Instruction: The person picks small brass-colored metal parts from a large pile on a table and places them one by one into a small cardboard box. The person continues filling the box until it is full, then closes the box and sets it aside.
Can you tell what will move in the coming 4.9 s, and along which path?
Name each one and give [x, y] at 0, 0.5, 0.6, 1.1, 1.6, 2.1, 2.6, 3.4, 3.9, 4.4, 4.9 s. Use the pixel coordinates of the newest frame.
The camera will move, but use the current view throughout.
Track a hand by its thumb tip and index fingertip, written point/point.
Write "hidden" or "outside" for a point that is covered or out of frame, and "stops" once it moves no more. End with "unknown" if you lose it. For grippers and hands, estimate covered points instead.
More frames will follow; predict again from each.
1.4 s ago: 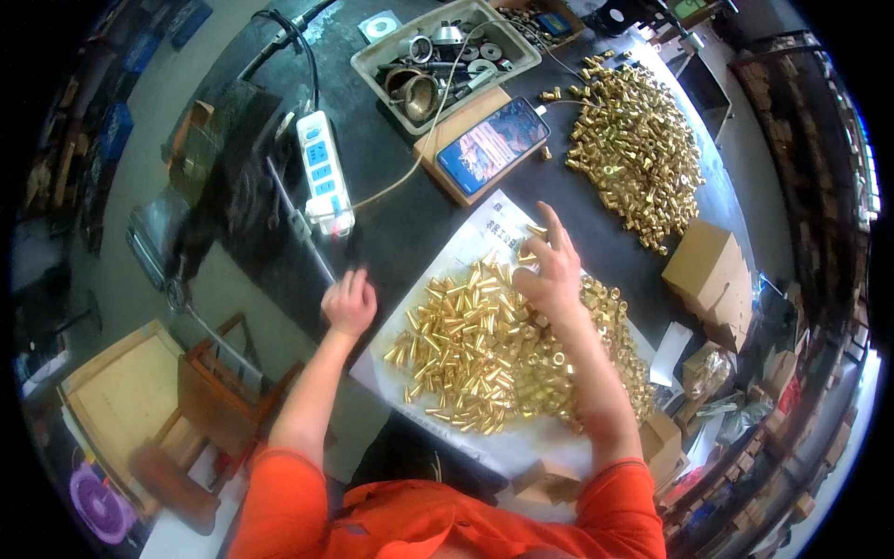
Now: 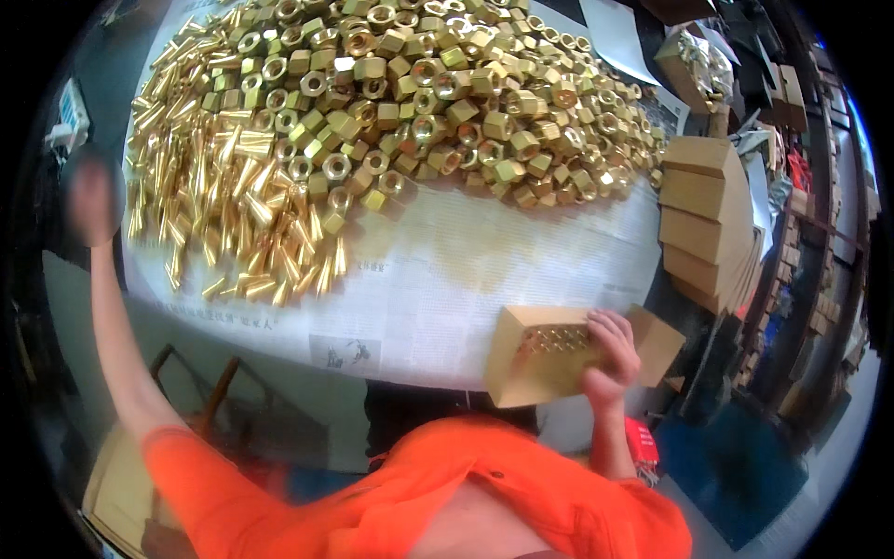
small open cardboard box of brass nuts: [549, 355] [552, 360] [549, 363] [546, 351] [540, 336] [550, 345] [550, 346] [548, 340] [541, 336] [621, 502] [621, 502]
brass hex nut: hidden hidden hidden hidden hidden [472, 414] [564, 478] hidden hidden [572, 474] [572, 474]
left hand: [95, 168]/[93, 161] [91, 169]/[88, 156] [100, 173]/[99, 155] [320, 189]/[324, 162] [339, 185]/[332, 168] [402, 271]/[391, 262] [493, 347]/[490, 336] [473, 326]/[466, 327] [466, 328]/[457, 329] [404, 255]/[407, 236] [359, 171]/[349, 148]
right hand: [585, 364]/[589, 322] [586, 354]/[590, 313] [585, 349]/[591, 308] [572, 326]/[585, 291] [562, 320]/[578, 282] [591, 330]/[605, 303] [582, 346]/[590, 326] [573, 350]/[578, 333] [569, 353]/[573, 334] [611, 512]/[631, 530] [616, 480]/[646, 491]

